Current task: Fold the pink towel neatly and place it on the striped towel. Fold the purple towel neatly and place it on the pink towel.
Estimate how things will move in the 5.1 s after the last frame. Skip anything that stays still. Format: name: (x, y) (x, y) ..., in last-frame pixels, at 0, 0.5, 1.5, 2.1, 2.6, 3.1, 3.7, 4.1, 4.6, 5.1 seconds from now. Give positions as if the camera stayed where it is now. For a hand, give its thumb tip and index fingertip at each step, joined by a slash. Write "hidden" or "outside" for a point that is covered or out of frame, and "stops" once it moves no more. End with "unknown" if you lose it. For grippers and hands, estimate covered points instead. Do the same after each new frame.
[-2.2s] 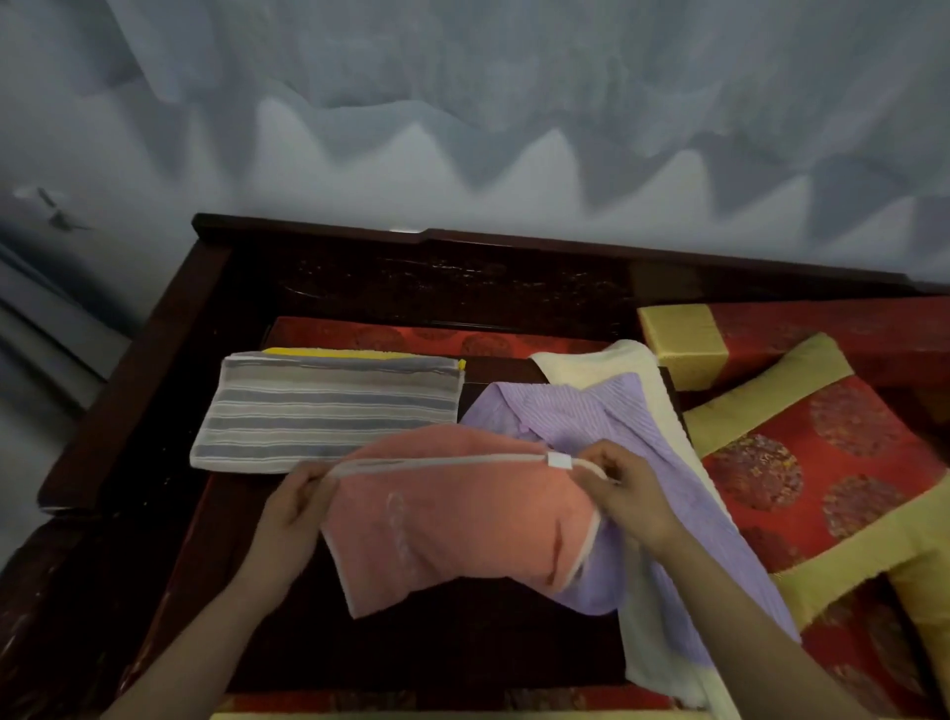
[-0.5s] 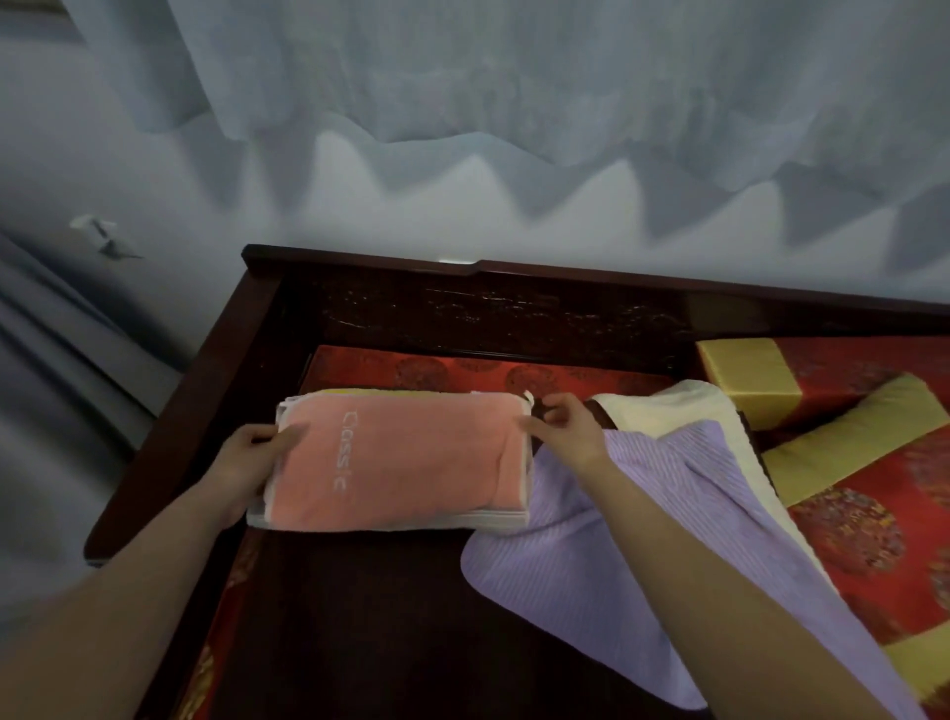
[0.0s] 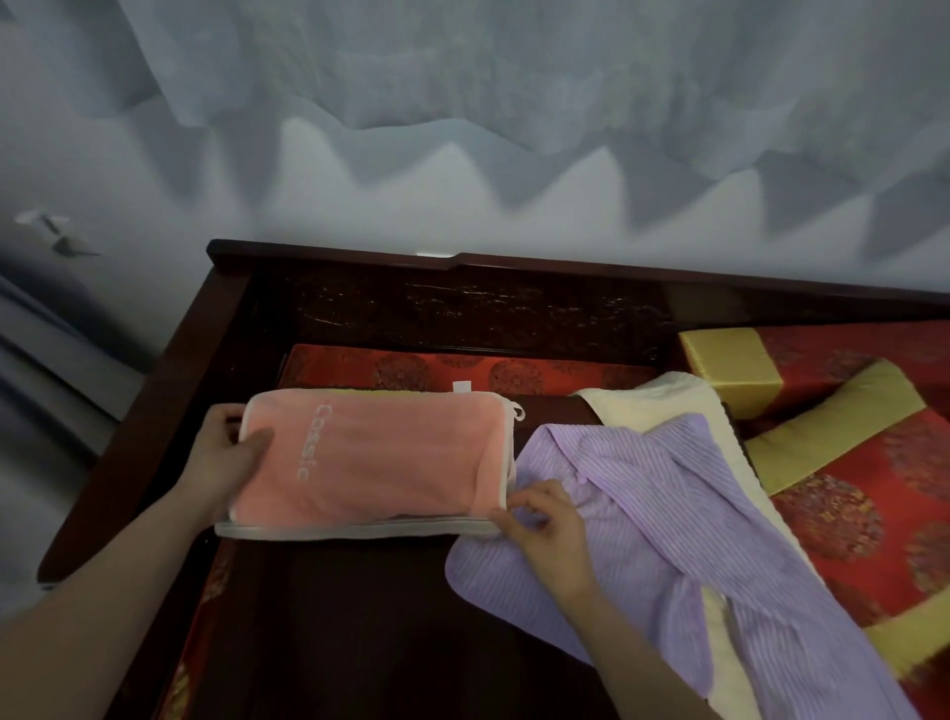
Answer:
purple ribbed towel: (668, 537) (668, 537) (651, 556) (681, 551) (650, 501) (654, 522) (697, 613) (736, 591) (813, 450) (761, 417)
left hand: (267, 430)/(250, 413) (270, 484)/(269, 486) (533, 594)/(465, 587) (580, 499)/(564, 491) (528, 466)/(530, 473) (545, 494)/(536, 474) (620, 548)/(617, 536) (686, 578)/(663, 522) (643, 475)/(626, 481) (626, 262)/(507, 231)
right hand: (490, 518)/(494, 507) (509, 540)/(517, 540) (709, 581)/(714, 539) (757, 516)/(789, 552) (723, 611)/(685, 596) (715, 585)/(753, 612) (661, 544)/(643, 500) (718, 489)/(764, 476) outside outside

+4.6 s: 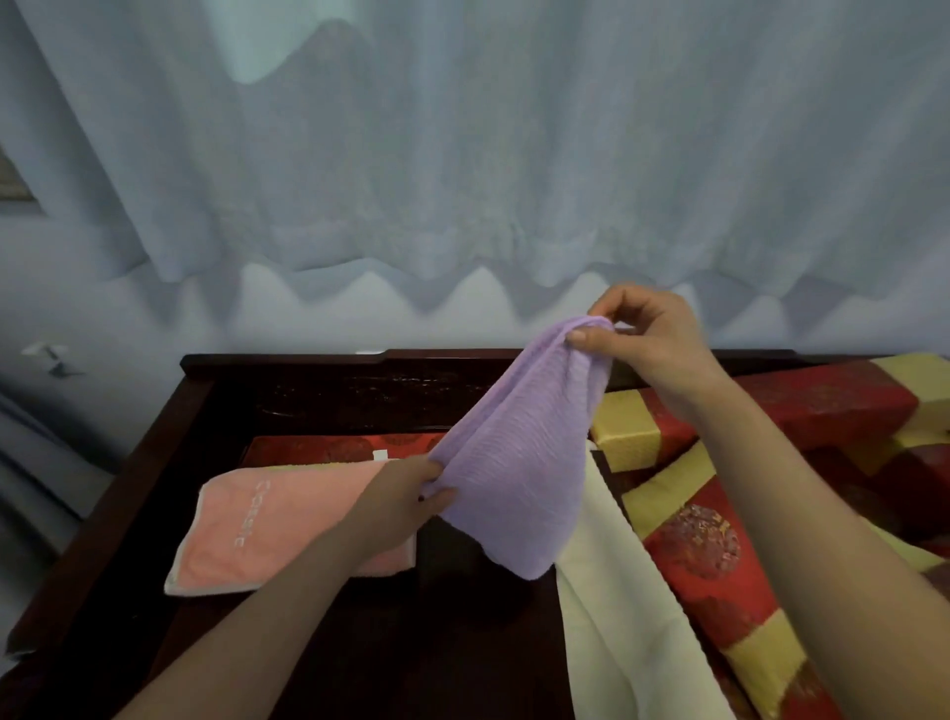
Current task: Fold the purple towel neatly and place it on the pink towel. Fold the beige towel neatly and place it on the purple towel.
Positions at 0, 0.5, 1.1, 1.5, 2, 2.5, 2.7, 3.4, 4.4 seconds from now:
purple ribbed towel: (527, 453) (470, 427) (451, 441) (479, 564) (491, 531) (473, 517) (410, 466) (262, 499) (328, 532)
beige towel: (623, 594) (623, 594) (623, 594) (623, 594) (623, 594) (623, 594) (623, 594) (623, 594) (588, 555)
left hand: (454, 487)/(448, 494) (364, 357)/(318, 345) (327, 484)/(328, 438) (376, 594)/(371, 599) (400, 511)/(394, 506) (422, 516)/(404, 500) (360, 488)/(339, 473) (222, 490)/(201, 494) (512, 553)/(492, 554)
right hand: (566, 340)/(589, 333) (595, 316)/(619, 326) (639, 440)/(647, 432) (609, 581)/(615, 585) (567, 518)/(576, 526) (555, 527)/(566, 521) (539, 490)/(553, 488) (398, 471)/(413, 458) (588, 641)/(577, 621)

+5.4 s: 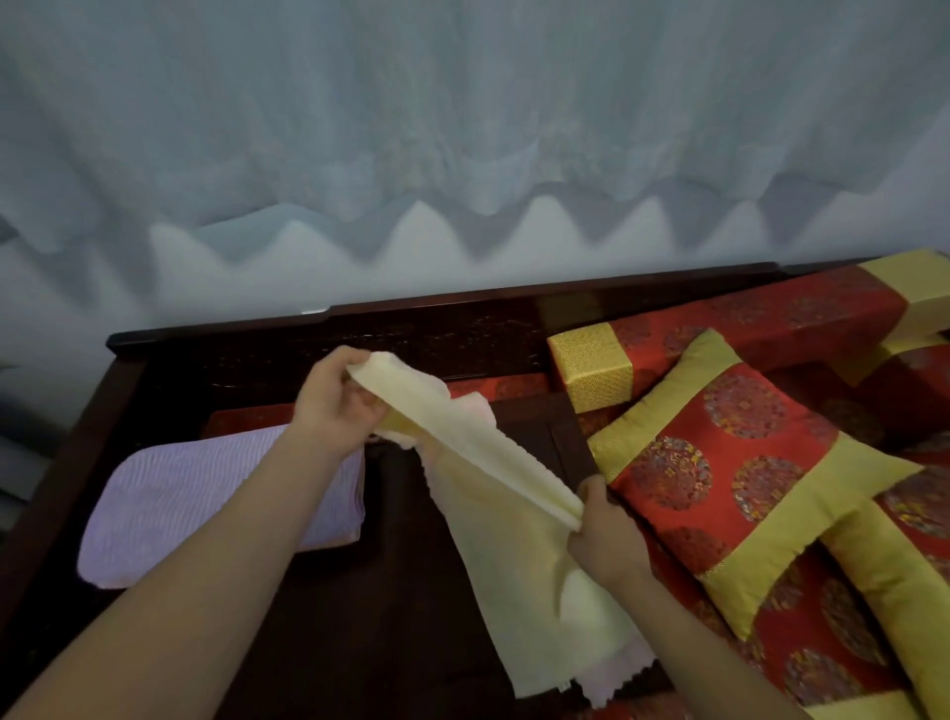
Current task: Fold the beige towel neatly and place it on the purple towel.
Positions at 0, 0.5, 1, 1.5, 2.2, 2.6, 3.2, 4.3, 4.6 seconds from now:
beige towel: (512, 520) (480, 553) (431, 587) (353, 614) (342, 606) (393, 581) (360, 559) outside outside
left hand: (377, 360)/(381, 356) (290, 406)/(278, 381) (335, 448)/(339, 459) (361, 488)/(372, 499) (370, 521)/(369, 514) (402, 581)/(398, 582) (429, 564)/(432, 539) (207, 348)/(221, 338) (206, 379)/(220, 374)
right hand: (582, 533)/(580, 504) (617, 529)/(607, 527) (574, 509)/(561, 474) (480, 505)/(447, 500) (434, 508)/(435, 514) (466, 520)/(465, 524) (430, 546)/(439, 540) (396, 502)/(406, 491) (368, 496)/(373, 491)

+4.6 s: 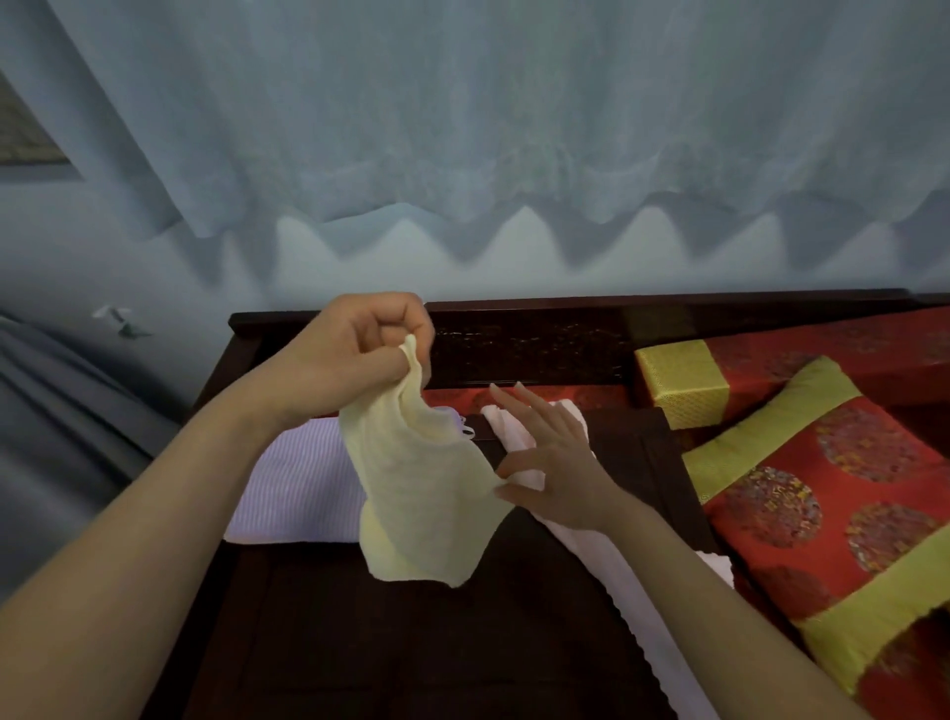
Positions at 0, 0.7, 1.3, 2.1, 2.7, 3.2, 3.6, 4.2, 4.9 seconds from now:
beige towel: (420, 482) (393, 386) (522, 347) (612, 530) (629, 531) (647, 527) (644, 523) (607, 519) (617, 494)
left hand: (401, 367)/(423, 365) (283, 206)/(309, 191) (358, 238)/(363, 227) (536, 586)/(558, 578) (522, 503)/(537, 502) (572, 481)/(580, 481) (574, 470)/(572, 485) (455, 458)/(464, 440) (658, 577)/(662, 538)
right hand: (493, 491)/(497, 488) (500, 445)/(505, 442) (692, 297)/(688, 306) (667, 591)/(656, 569) (683, 574)/(713, 607) (710, 559)/(740, 600) (704, 554)/(745, 590) (693, 550)/(712, 568) (676, 566)/(680, 576)

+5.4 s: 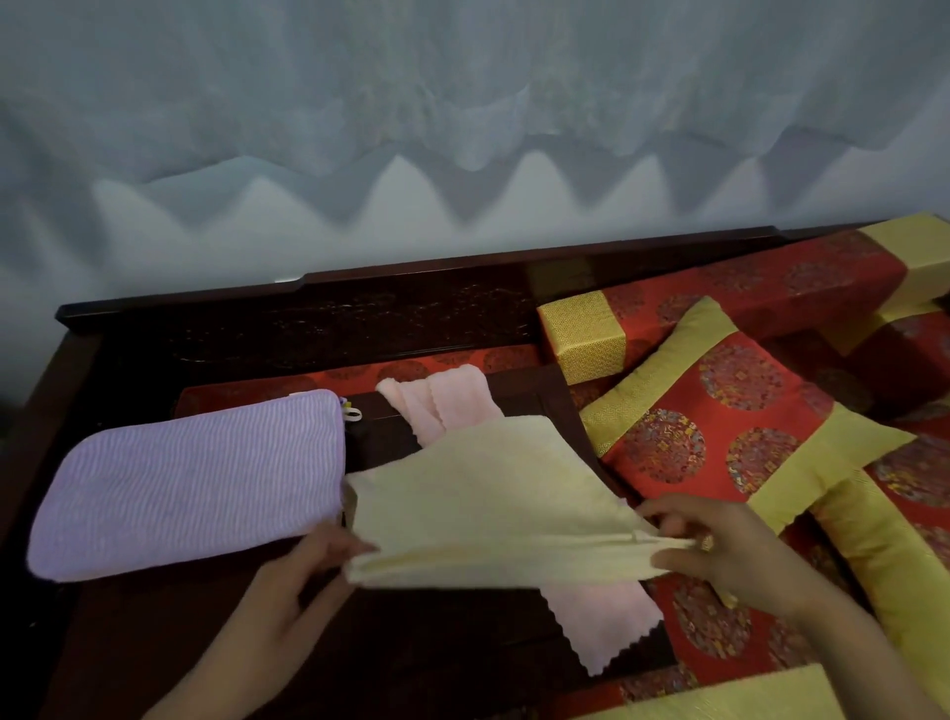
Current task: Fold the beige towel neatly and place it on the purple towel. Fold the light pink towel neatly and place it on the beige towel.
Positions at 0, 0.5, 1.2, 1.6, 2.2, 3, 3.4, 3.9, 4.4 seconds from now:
beige towel: (497, 512) (477, 515) (470, 500) (477, 491) (184, 462) (186, 498) stops
light pink scalloped towel: (594, 612) (594, 612) (594, 612) (594, 612) (594, 612) (451, 475) (474, 476) (477, 484) (421, 536)
left hand: (378, 574)/(383, 560) (363, 530)/(368, 518) (387, 535)/(353, 561) (387, 504)/(371, 490) (40, 450)/(31, 457) (347, 493)/(337, 490) (424, 465)/(406, 469) (457, 470)/(448, 474) (429, 583)/(417, 577)
right hand: (649, 558)/(635, 526) (573, 444)/(578, 446) (518, 444)/(544, 424) (560, 443)/(567, 431) (300, 417)/(310, 412) (489, 515)/(509, 475) (512, 515)/(510, 476) (536, 494)/(545, 517) (539, 510)/(543, 468)

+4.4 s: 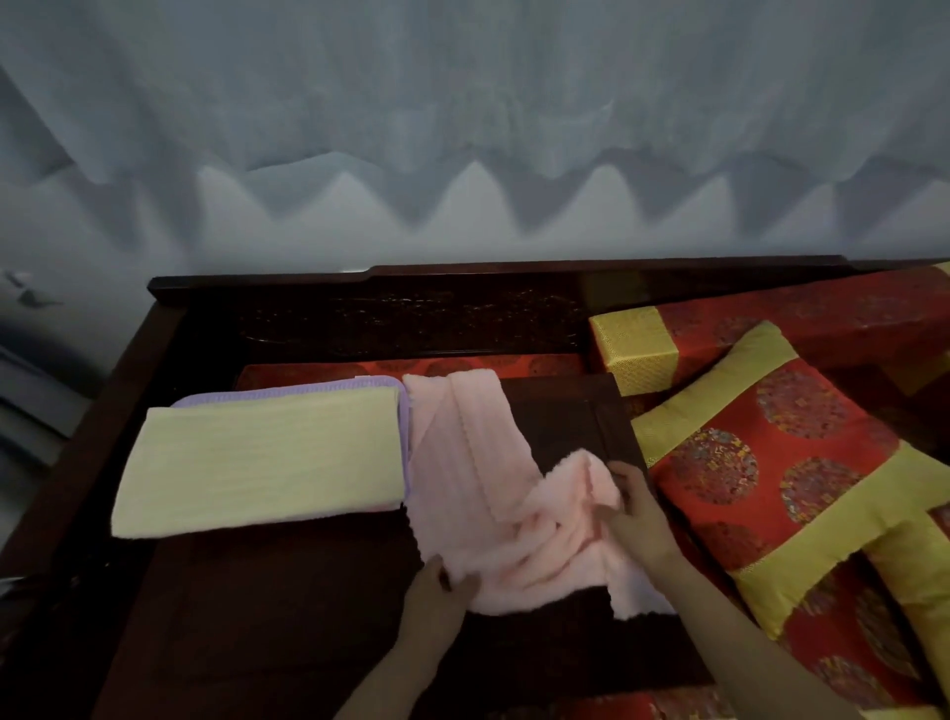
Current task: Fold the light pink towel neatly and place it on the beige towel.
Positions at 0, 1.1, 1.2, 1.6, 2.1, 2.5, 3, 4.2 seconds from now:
light pink scalloped towel: (505, 512) (512, 507) (511, 511) (516, 513) (562, 573) (567, 581) (555, 605) (546, 588)
left hand: (487, 567)/(471, 561) (536, 558)/(536, 573) (534, 560)/(527, 575) (490, 529)/(478, 519) (513, 557)/(503, 562) (468, 482)/(459, 479) (487, 507)/(492, 489) (404, 598)/(411, 589)
right hand: (595, 511)/(600, 470) (658, 548)/(646, 495) (622, 584)/(596, 530) (570, 555)/(569, 533) (609, 575)/(653, 586) (620, 577)/(619, 557) (516, 510)/(515, 514) (611, 509)/(602, 480)

